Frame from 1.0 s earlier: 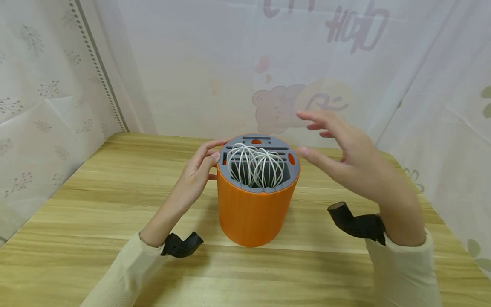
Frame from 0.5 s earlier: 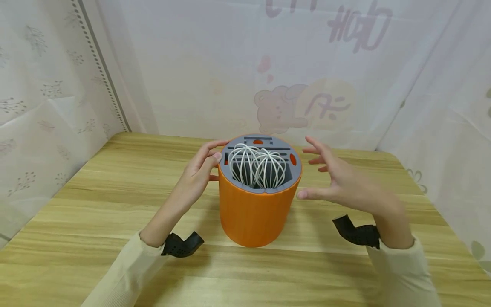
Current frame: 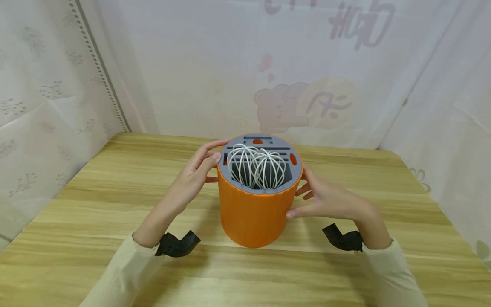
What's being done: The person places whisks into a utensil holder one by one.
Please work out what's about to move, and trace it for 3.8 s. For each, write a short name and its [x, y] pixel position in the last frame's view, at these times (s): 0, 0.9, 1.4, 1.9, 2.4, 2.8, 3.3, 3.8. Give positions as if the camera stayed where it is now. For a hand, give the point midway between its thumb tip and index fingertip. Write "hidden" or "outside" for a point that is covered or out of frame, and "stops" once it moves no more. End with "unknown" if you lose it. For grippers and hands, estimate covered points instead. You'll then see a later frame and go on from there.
orange utensil holder with whisks: [258, 194] [257, 193] [258, 191] [262, 183] [264, 173] [265, 168] [265, 162] [265, 157]
left hand: [217, 148] [218, 189] [221, 186] [224, 179] [228, 175] [229, 174] [230, 170] [232, 164]
right hand: [282, 186] [278, 190] [278, 189] [282, 183] [284, 173] [286, 170] [285, 166] [285, 162]

